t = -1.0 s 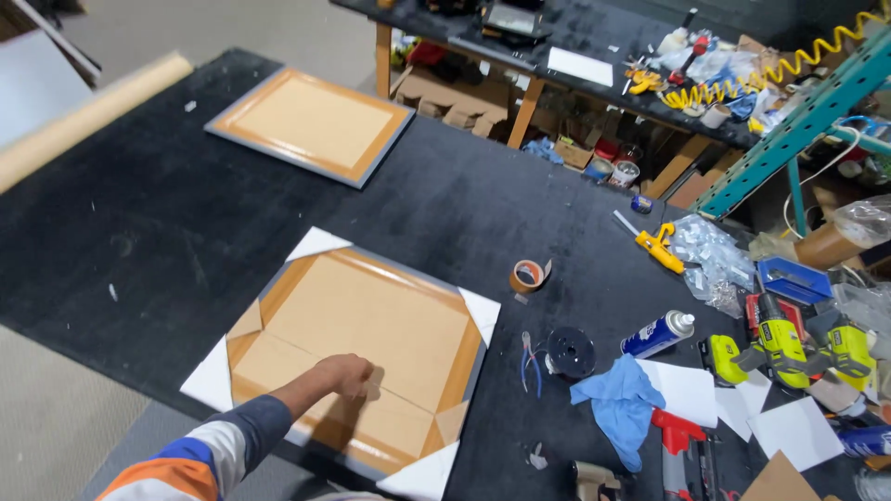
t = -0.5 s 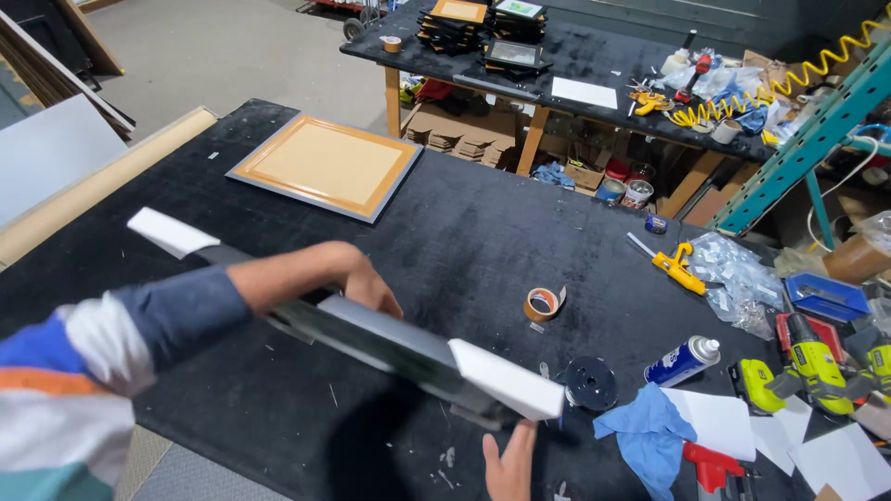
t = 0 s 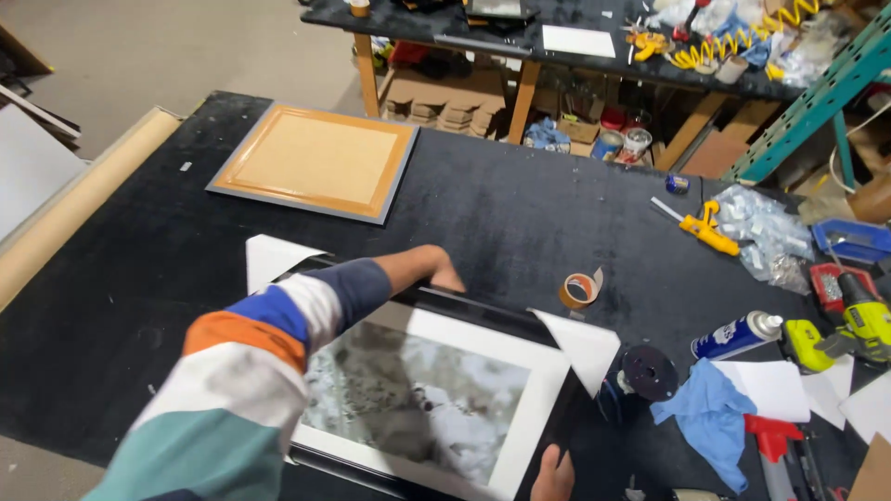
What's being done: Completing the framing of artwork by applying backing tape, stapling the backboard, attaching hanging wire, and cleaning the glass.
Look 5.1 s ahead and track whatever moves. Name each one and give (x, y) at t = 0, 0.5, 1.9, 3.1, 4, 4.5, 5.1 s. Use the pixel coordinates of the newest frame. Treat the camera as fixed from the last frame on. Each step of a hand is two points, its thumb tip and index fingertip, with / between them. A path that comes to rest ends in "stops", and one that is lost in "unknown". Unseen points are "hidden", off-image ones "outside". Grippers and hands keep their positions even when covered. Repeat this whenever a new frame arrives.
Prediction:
black picture frame with white corner protectors: (418, 390) (406, 380) (412, 363) stops
blue cleaning cloth: (711, 417) (711, 417) (539, 394) (403, 347) (313, 323) (311, 319) (392, 279)
left hand: (446, 308)/(442, 308) (466, 276)/(447, 283) (205, 464)/(209, 468) (273, 346)/(262, 328) stops
right hand: (557, 448)/(563, 439) (575, 476)/(587, 465) (555, 409)/(560, 398) (398, 360)/(410, 334) (291, 344)/(310, 307) (292, 342)/(303, 310) (372, 285)/(381, 267)

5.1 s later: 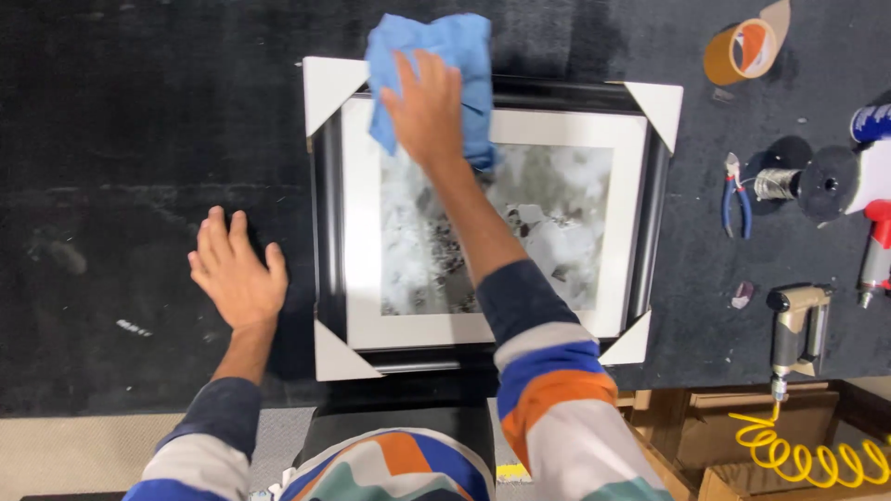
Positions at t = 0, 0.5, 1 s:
blue cleaning cloth: (433, 86) (599, 84) (517, 82)
right hand: (390, 96)/(400, 57) (590, 103)/(572, 75) (487, 96)/(479, 65)

